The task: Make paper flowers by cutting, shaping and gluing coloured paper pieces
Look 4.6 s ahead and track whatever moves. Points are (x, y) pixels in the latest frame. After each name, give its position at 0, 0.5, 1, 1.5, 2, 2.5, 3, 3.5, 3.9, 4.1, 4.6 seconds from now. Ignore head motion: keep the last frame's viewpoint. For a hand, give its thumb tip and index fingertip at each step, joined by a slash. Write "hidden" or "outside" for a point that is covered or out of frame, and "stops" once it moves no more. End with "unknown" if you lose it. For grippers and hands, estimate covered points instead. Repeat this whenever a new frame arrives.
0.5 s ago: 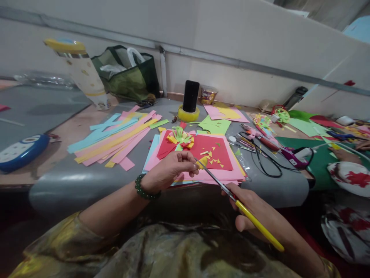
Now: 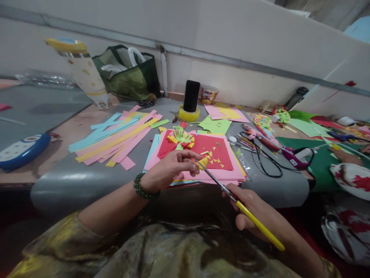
large scissors with yellow and red handles: (234, 199) (233, 199) (244, 167) (235, 164) (240, 171) (236, 165) (235, 167) (241, 169) (236, 167) stops
left hand: (202, 170)/(200, 160) (202, 171)/(201, 164) (213, 171)/(203, 167) (217, 173)/(205, 172) (209, 168)/(197, 168) (213, 174)/(201, 175) (216, 171)/(203, 172) (213, 169)/(201, 170) (216, 171)/(202, 175) stops
right hand: (243, 229)/(225, 204) (244, 233)/(225, 205) (219, 174)/(225, 168) (211, 170)/(218, 163) (217, 174)/(221, 168) (211, 171)/(218, 164) (214, 170)/(218, 162) (216, 171)/(221, 167) (211, 171)/(219, 165) stops

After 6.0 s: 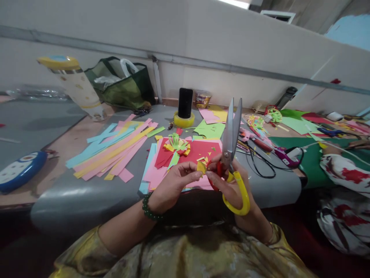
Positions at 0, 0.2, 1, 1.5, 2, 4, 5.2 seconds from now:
large scissors with yellow and red handles: (230, 162) (226, 157) (244, 158) (244, 169) (228, 171) (235, 157) (229, 142)
small folded yellow paper piece: (201, 167) (199, 163) (209, 151) (206, 143) (199, 145) (194, 139) (205, 149)
left hand: (210, 173)/(200, 176) (206, 168)/(198, 172) (219, 153)/(206, 158) (216, 145)/(203, 150) (201, 154)/(195, 147) (201, 144)/(195, 137) (213, 150)/(208, 145)
right hand: (207, 172)/(213, 165) (203, 168)/(209, 161) (224, 161)/(228, 156) (256, 184)/(225, 172) (235, 182)/(214, 178) (231, 156)/(222, 163) (207, 153)/(209, 146)

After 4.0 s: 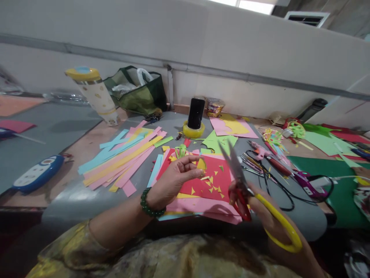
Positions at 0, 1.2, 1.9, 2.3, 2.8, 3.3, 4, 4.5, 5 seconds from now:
large scissors with yellow and red handles: (247, 193) (240, 172) (245, 170) (244, 174) (240, 172) (231, 185) (225, 200) (226, 200) hidden
small folded yellow paper piece: (201, 164) (212, 177) (208, 173) (206, 168) (209, 175) (201, 167) stops
left hand: (208, 172)/(203, 160) (222, 184)/(216, 171) (216, 180)/(210, 169) (214, 174)/(204, 174) (217, 182)/(207, 182) (208, 172)/(199, 176) (208, 171)/(199, 175) (207, 172)/(200, 174) (204, 173)/(197, 173)
right hand: (242, 194)/(231, 194) (214, 182)/(218, 172) (220, 177)/(225, 169) (218, 179)/(223, 173) (217, 179)/(222, 170) (225, 205)/(218, 179) (228, 226)/(212, 201) (231, 227)/(220, 208) unknown

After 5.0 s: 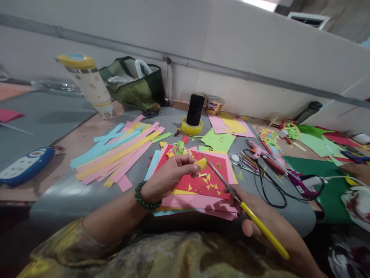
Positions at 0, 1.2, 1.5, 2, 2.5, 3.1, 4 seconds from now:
large scissors with yellow and red handles: hidden (236, 201) (245, 179) (234, 174) (230, 193) (228, 198) (234, 201)
small folded yellow paper piece: (201, 164) (201, 166) (208, 173) (208, 174) (202, 169) (199, 166) (199, 165)
left hand: (203, 170)/(196, 170) (205, 171)/(197, 173) (215, 180)/(205, 179) (214, 179)/(204, 182) (202, 177)/(197, 173) (205, 172)/(197, 171) (202, 170)/(196, 169)

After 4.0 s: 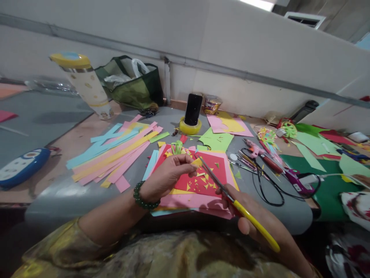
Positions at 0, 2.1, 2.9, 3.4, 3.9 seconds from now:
large scissors with yellow and red handles: (232, 199) (243, 180) (229, 189) (224, 194) (225, 195)
small folded yellow paper piece: (197, 164) (207, 174) (198, 163) stops
left hand: (200, 169)/(193, 168) (210, 183)/(201, 180) (203, 167)/(194, 169) (203, 169)/(196, 170) (202, 170)/(197, 170)
right hand: (243, 230)/(214, 196) (219, 187)/(221, 176) (231, 209)/(213, 186) (228, 213)/(215, 201) (231, 222)/(211, 194)

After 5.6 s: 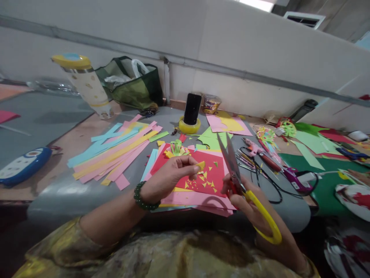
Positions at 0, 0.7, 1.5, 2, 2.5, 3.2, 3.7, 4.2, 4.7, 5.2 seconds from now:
large scissors with yellow and red handles: (241, 188) (227, 185) (225, 195) (226, 195) (226, 195) (226, 197) (227, 197) (232, 196) (228, 198) (227, 199)
left hand: (204, 170)/(197, 172) (202, 172)/(195, 172) (196, 171)/(193, 170) stops
right hand: (224, 194)/(221, 186) (225, 206)/(210, 182) (230, 218)/(215, 202) (231, 220)/(216, 200) (233, 223)/(214, 197) (228, 221)/(216, 201) (227, 222)/(217, 202) (241, 227)/(218, 199) (229, 222)/(219, 204) (225, 224)/(217, 202)

